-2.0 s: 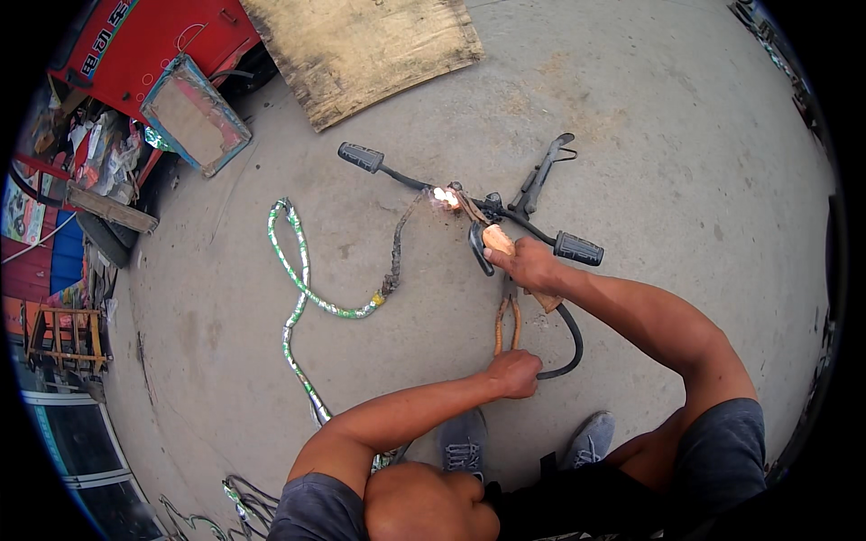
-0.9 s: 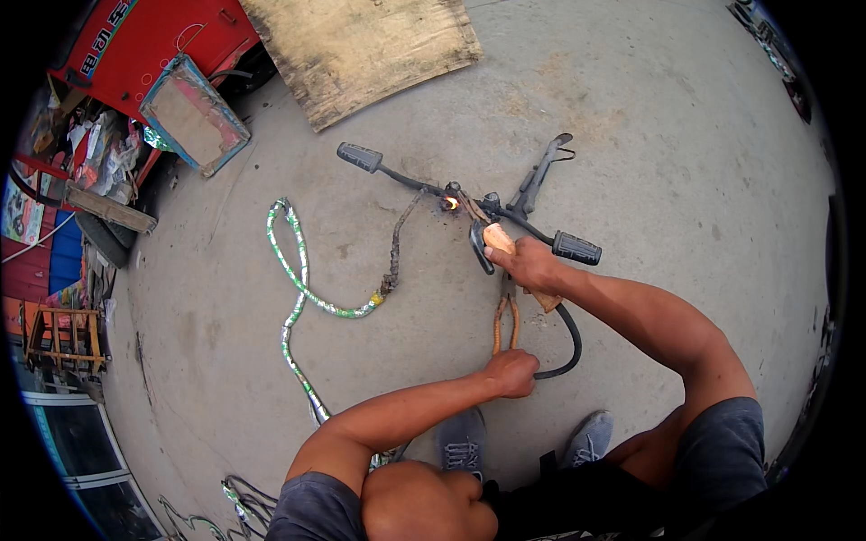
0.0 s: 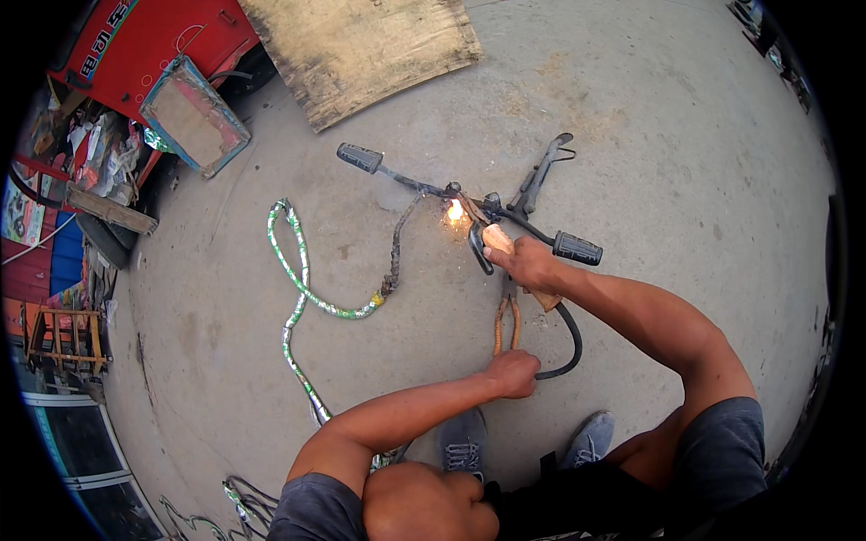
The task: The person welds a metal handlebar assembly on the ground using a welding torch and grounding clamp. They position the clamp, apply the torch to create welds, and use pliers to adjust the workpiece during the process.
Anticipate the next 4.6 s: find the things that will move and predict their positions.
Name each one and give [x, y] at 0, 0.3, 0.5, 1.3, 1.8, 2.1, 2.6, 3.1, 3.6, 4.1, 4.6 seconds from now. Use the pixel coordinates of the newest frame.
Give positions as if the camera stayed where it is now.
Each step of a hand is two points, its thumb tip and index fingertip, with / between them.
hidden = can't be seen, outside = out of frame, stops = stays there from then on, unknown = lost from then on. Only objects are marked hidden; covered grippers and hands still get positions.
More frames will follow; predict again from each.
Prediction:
welding electrode holder with orange handle and black cable: [502, 245] [501, 243] [505, 241] [502, 246] [502, 245] [501, 245] [525, 231] [624, 220] [661, 287] [658, 312] [659, 315]
left hand: [526, 380]/[523, 375] [525, 381]/[522, 377] [526, 380]/[524, 376] [526, 380]/[523, 377] [526, 379]/[523, 376] [526, 381]/[523, 377] [529, 382]/[527, 378] [521, 382]/[517, 377] [500, 384]/[491, 380] [503, 399]/[494, 397] [520, 422]/[501, 419]
right hand: [485, 253]/[516, 272] [484, 252]/[514, 271] [487, 248]/[517, 268] [485, 253]/[515, 274] [485, 253]/[515, 270] [485, 253]/[515, 270] [507, 236]/[533, 264] [610, 218]/[615, 249] [648, 288]/[658, 298] [650, 327]/[655, 333] [581, 348]/[597, 351]

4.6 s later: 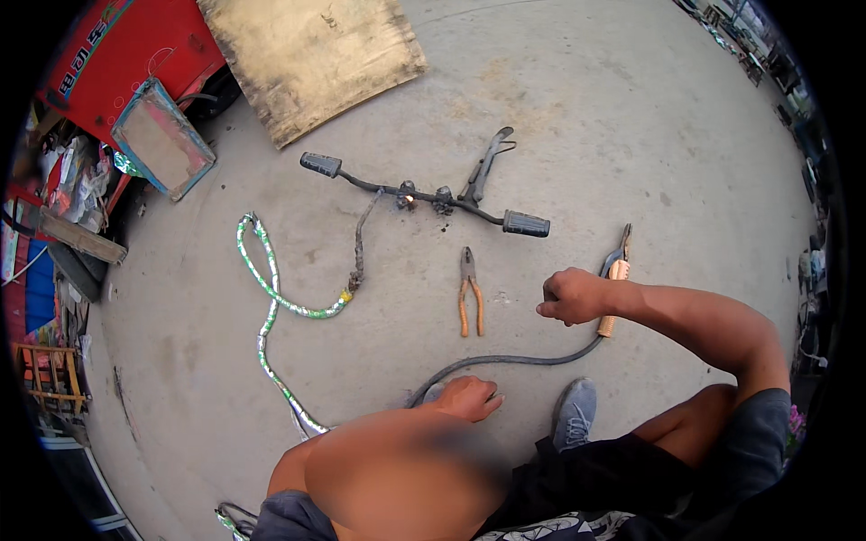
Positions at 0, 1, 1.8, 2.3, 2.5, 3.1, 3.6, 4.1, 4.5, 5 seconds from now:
orange-handled pliers: [470, 288] [471, 283] [458, 221] [455, 224] [450, 228] [445, 237] [460, 255] [454, 245] [445, 248] [443, 247]
left hand: [500, 398]/[481, 399] [493, 406]/[481, 410] stops
right hand: [544, 311]/[561, 314] [474, 290]/[474, 299] [459, 231]/[450, 245] [458, 231]/[450, 246] [455, 229]/[446, 245] [452, 236]/[444, 251] [456, 267]/[464, 282] [450, 255]/[459, 269] [445, 251]/[443, 267] [441, 253]/[441, 265]

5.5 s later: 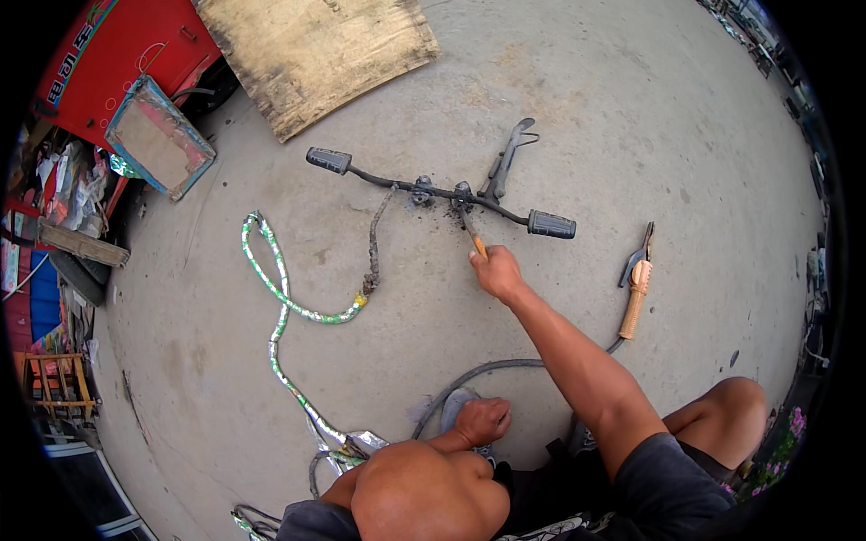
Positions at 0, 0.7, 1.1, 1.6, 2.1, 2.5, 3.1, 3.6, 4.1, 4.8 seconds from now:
orange-handled pliers: [478, 243] [476, 245] [472, 247] [468, 247] [465, 247] [470, 249] [471, 251] [467, 258] [451, 282] [447, 282]
black metal handlebar assembly with rubber ends and kickstand: [442, 193] [442, 193] [442, 193] [442, 193] [442, 193] [442, 193] [442, 193] [443, 196] [443, 215] [444, 213]
left hand: [508, 413]/[501, 415] [506, 412]/[498, 415] [510, 410]/[499, 413] [511, 403]/[498, 408] [466, 286]/[465, 289] [484, 283]/[484, 281] [493, 276]/[480, 267] [482, 286]/[467, 285] [455, 316]/[447, 300] [449, 310]/[442, 295]
right hand: [472, 254]/[485, 266] [469, 256]/[478, 263] [465, 256]/[471, 263] [462, 256]/[466, 272] [464, 252]/[458, 268] [463, 259]/[464, 269] [471, 266]/[479, 272] [549, 247]/[552, 235] [536, 294]/[542, 280] [534, 292]/[541, 280]

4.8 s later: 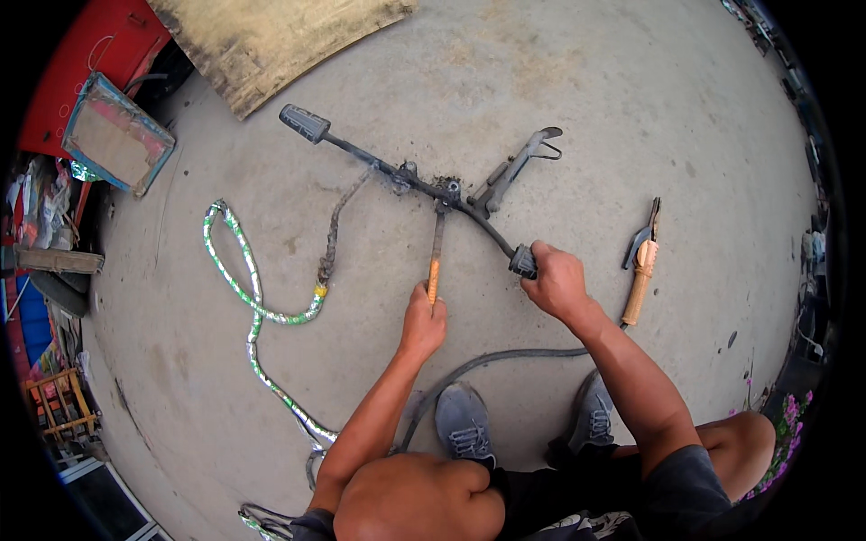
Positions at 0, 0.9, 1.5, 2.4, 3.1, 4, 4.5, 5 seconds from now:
welding electrode holder with orange handle and black cable: [645, 260] [643, 256] [642, 256] [528, 247] [483, 262] [477, 257] stops
right hand: [532, 276]/[541, 263] [639, 250]/[652, 259] [623, 277]/[641, 280] [529, 264]/[531, 275] [468, 271]/[484, 296] [462, 271]/[489, 284] stops

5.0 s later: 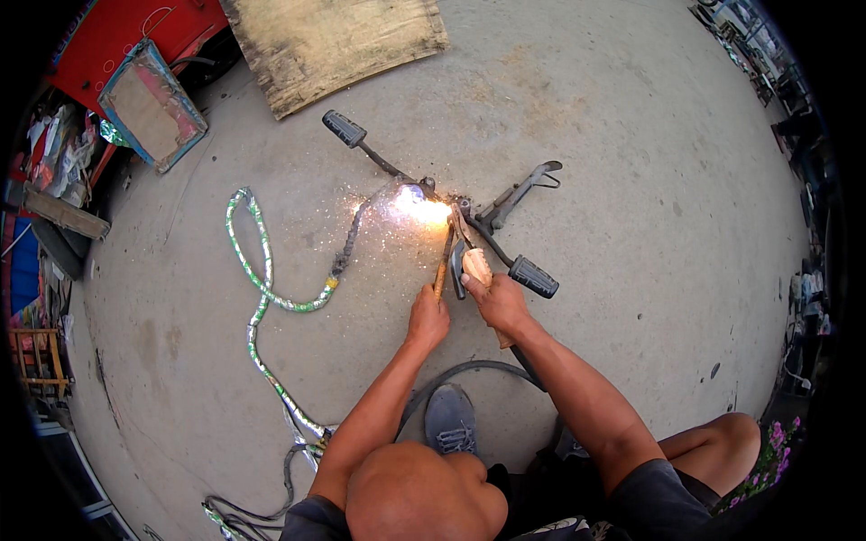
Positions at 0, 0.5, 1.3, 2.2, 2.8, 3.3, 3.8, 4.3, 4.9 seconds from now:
welding electrode holder with orange handle and black cable: [476, 269] [475, 267] [478, 268] [474, 268] [487, 269] [545, 253] [626, 259] [656, 308] [646, 331]
right hand: [463, 278]/[487, 295] [462, 276]/[483, 296] [466, 275]/[486, 299] [462, 275]/[482, 296] [486, 267]/[486, 296] [545, 259]/[542, 278] [612, 269]/[616, 280] [646, 303]/[642, 315] [637, 326]/[633, 335]

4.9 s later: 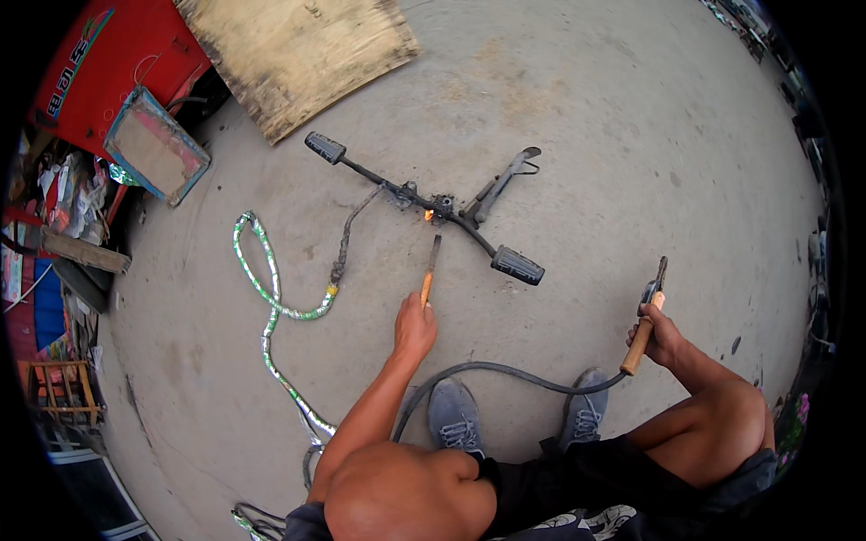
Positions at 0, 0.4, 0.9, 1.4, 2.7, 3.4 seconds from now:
welding electrode holder with orange handle and black cable: [651, 310] [650, 313] [651, 298] [647, 310] [635, 300] [635, 300]
orange-handled pliers: [429, 276] [437, 294] [438, 297] [439, 298] [439, 300] [439, 307]
left hand: [428, 305]/[422, 302] [433, 326]/[427, 321] [438, 336]/[429, 325] [440, 339]/[429, 330] [449, 345]/[441, 343] outside
right hand: [642, 305]/[640, 316] [635, 307]/[638, 318] [636, 303]/[641, 307] [630, 313]/[635, 318] [627, 325]/[646, 343] [714, 423]/[715, 432]

